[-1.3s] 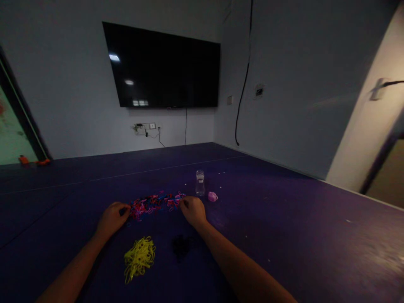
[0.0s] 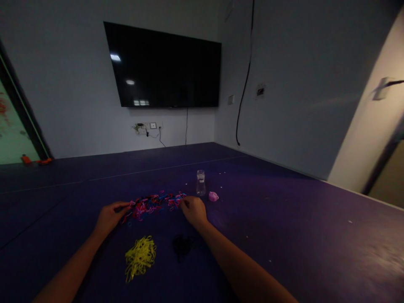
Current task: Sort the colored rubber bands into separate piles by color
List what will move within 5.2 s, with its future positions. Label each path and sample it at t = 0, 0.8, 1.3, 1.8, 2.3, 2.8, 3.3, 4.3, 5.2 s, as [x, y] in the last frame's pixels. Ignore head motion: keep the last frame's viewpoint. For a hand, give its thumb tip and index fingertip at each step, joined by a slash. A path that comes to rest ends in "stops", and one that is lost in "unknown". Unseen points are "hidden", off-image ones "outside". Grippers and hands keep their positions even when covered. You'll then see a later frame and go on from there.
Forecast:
black rubber band: hidden hidden hidden hidden [125, 205] [184, 232] [182, 240] hidden hidden
left hand: [130, 207]/[131, 206] [127, 206]/[130, 203] [127, 207]/[132, 206] [125, 204]/[129, 200] [127, 203]/[130, 200] [180, 234]/[186, 228] [180, 244]/[183, 238] [132, 207]/[135, 209] [131, 210]/[136, 209]

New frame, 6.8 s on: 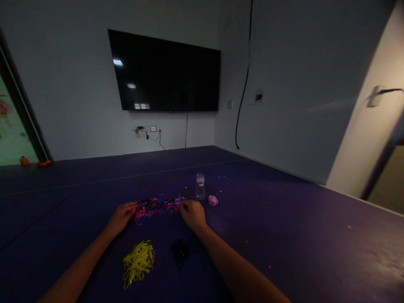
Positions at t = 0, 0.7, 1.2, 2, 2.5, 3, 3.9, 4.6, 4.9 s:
left hand: [136, 208]/[141, 208] [141, 208]/[140, 208] [129, 206]/[125, 205] [133, 209]/[134, 212] [128, 215]/[139, 213] [133, 210]/[138, 208] [135, 210]/[139, 209] [131, 205]/[134, 204] [131, 205]/[133, 204]

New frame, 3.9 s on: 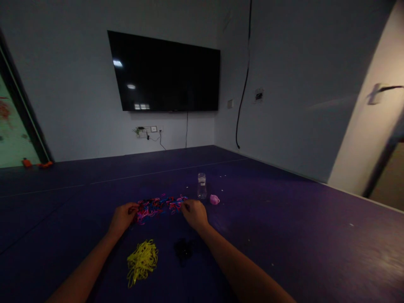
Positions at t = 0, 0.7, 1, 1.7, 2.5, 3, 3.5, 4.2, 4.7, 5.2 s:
black rubber band: hidden hidden hidden [135, 205] [189, 234] [193, 252] hidden hidden hidden hidden
left hand: [138, 210]/[141, 209] [133, 205]/[136, 204] [133, 205]/[135, 204] [136, 204]/[137, 202] [189, 224]/[191, 235] [190, 251]/[196, 256] [190, 278]/[203, 278] [154, 200]/[153, 205] [137, 206]/[142, 204] [135, 207]/[140, 206]

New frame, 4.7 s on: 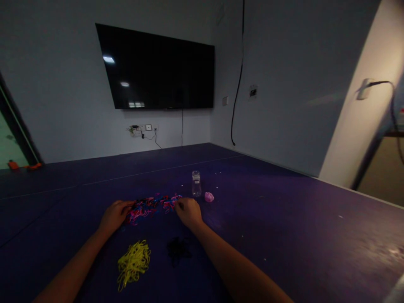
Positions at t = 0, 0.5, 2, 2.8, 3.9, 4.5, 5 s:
left hand: [130, 207]/[135, 204] [128, 208]/[134, 206] [123, 206]/[128, 205] [125, 209]/[131, 208] [169, 223]/[177, 216] [150, 215]/[155, 213] [121, 213]/[125, 216]

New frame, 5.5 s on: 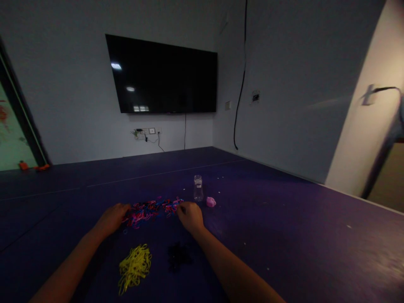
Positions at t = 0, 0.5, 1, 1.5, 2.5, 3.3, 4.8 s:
left hand: [124, 217]/[129, 217] [162, 214]/[169, 211] [170, 223]/[179, 218] [136, 214]/[137, 215] [137, 211]/[140, 208] [130, 212]/[133, 210] [134, 208]/[138, 210]

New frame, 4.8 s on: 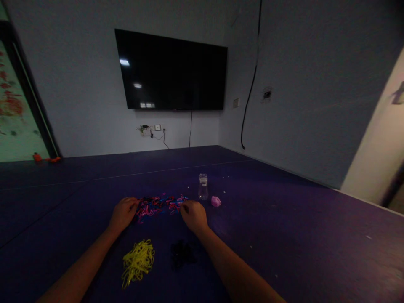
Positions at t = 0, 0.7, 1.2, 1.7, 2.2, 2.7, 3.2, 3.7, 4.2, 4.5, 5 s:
black rubber band: hidden hidden hidden hidden hidden [144, 200] [184, 243] hidden hidden hidden hidden
left hand: [138, 203]/[142, 205] [138, 199]/[139, 205] [143, 203]/[144, 201] [144, 204]/[145, 203] [134, 195]/[141, 198] [139, 195]/[147, 199] [182, 240]/[183, 251] [178, 233]/[179, 233] [144, 206]/[146, 202] [144, 205]/[147, 204] [150, 199]/[152, 205]

